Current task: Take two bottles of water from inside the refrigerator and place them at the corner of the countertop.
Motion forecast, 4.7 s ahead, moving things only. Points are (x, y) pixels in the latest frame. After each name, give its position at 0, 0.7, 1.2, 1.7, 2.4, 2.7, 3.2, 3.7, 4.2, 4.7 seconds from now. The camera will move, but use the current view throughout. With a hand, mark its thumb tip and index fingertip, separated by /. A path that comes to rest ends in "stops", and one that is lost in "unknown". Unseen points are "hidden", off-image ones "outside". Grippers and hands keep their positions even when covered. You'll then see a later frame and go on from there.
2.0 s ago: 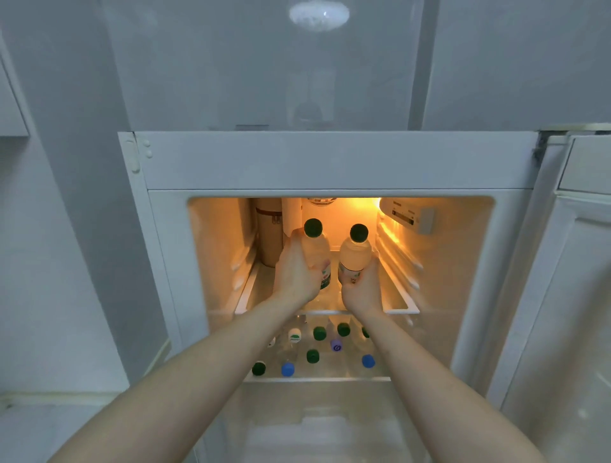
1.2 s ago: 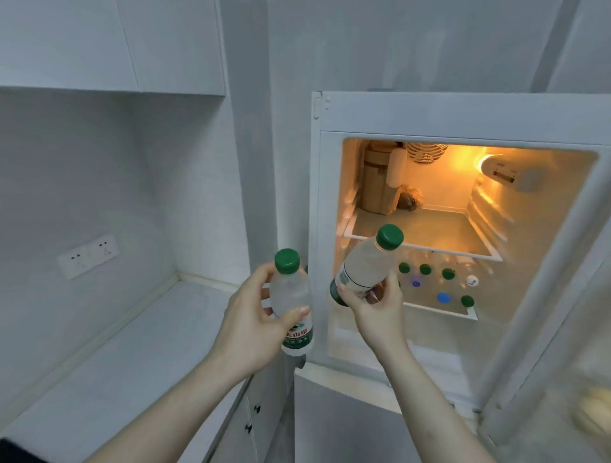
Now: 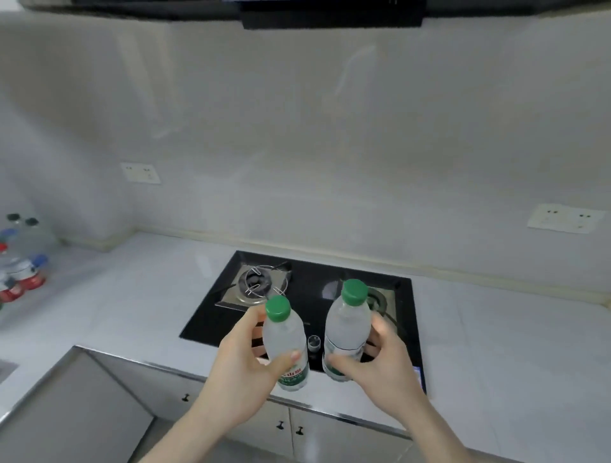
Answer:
green-capped water bottle with green and white label: (285, 345) outside outside outside (12, 252) (25, 246) (27, 240) (12, 241) (8, 235) outside
green-capped water bottle with green and white label: (347, 330) (35, 345) outside (32, 241) (52, 229) (50, 232) (46, 233) (29, 232) (22, 227) (14, 221)
left hand: (298, 354)/(285, 315) (7, 377)/outside outside outside (34, 254)/(13, 243) (44, 249)/(26, 240) (39, 247)/(26, 240) (23, 237)/(16, 234) (24, 239)/(17, 232) (47, 255)/(55, 241)
right hand: (330, 361)/(343, 319) (76, 375)/(95, 327) (19, 341)/(28, 308) (46, 273)/(58, 248) (64, 256)/(77, 242) (62, 255)/(75, 242) (60, 253)/(71, 241) (45, 252)/(52, 241) (38, 249)/(54, 233) (83, 253)/(94, 231)

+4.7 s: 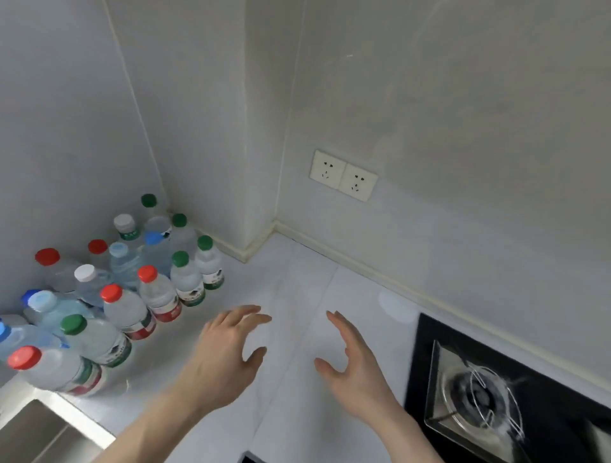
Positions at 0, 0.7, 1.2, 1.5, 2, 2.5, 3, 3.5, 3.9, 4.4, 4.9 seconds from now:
left hand: (264, 349)/(271, 317) outside unknown
right hand: (319, 357)/(329, 309) outside unknown

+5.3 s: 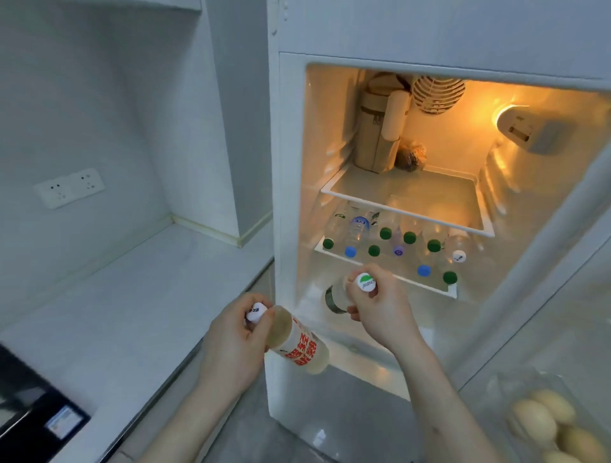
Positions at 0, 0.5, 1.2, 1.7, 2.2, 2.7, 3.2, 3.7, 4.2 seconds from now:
white-capped pale yellow drink bottle with red lettering: (291, 339) outside hidden hidden hidden hidden hidden hidden hidden
white-capped water bottle with dark green label: (347, 292) (166, 446) hidden hidden hidden hidden hidden hidden hidden
left hand: (267, 310)/(272, 311) outside unknown
right hand: (350, 281)/(348, 280) (163, 418)/(163, 418) unknown

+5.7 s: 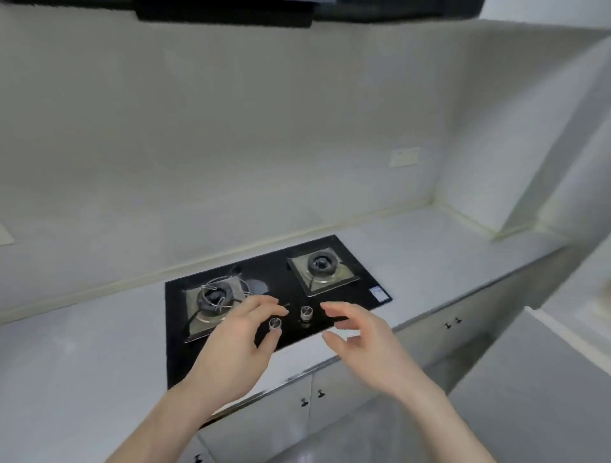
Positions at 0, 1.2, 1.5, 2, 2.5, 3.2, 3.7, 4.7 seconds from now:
left hand: (278, 328)/(288, 311) (596, 260)/outside outside outside outside outside outside outside
right hand: (325, 331)/(321, 302) outside outside outside outside outside outside outside

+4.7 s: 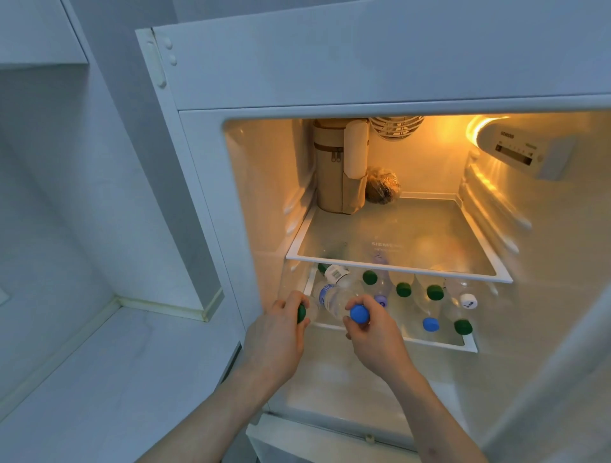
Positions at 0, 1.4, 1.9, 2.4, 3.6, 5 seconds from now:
clear green-capped water bottle: (298, 296) outside outside outside hidden hidden
blue-capped water bottle with blue label: (343, 303) (288, 415) outside outside hidden hidden
left hand: (309, 310)/(306, 300) (193, 438)/(185, 439) outside outside unknown
right hand: (346, 318)/(347, 309) (278, 395)/(273, 389) outside outside unknown

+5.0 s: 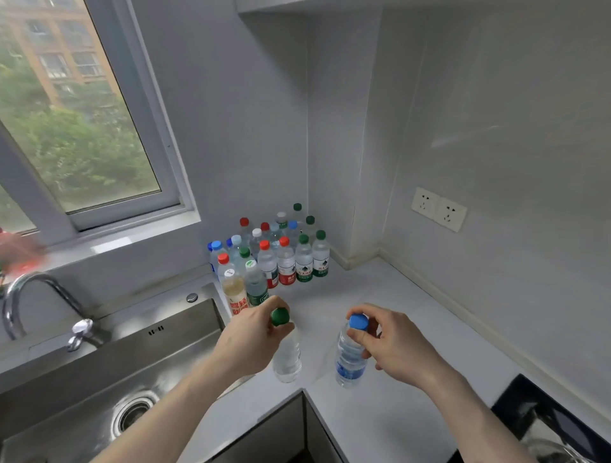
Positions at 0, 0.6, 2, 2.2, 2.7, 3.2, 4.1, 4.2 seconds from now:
clear green-capped water bottle: (285, 347) (282, 290) hidden (274, 276) (274, 276) hidden hidden hidden
blue-capped water bottle with blue label: (352, 351) (316, 290) (294, 272) (294, 272) (294, 272) hidden hidden hidden
left hand: (292, 320)/(286, 314) (285, 271)/(282, 261) (280, 254)/(284, 248) (291, 266)/(296, 259) (394, 370)/(406, 364) unknown
right hand: (351, 330)/(349, 322) (316, 273)/(313, 268) (306, 266)/(310, 247) (327, 280)/(330, 259) (453, 440)/(472, 398) unknown

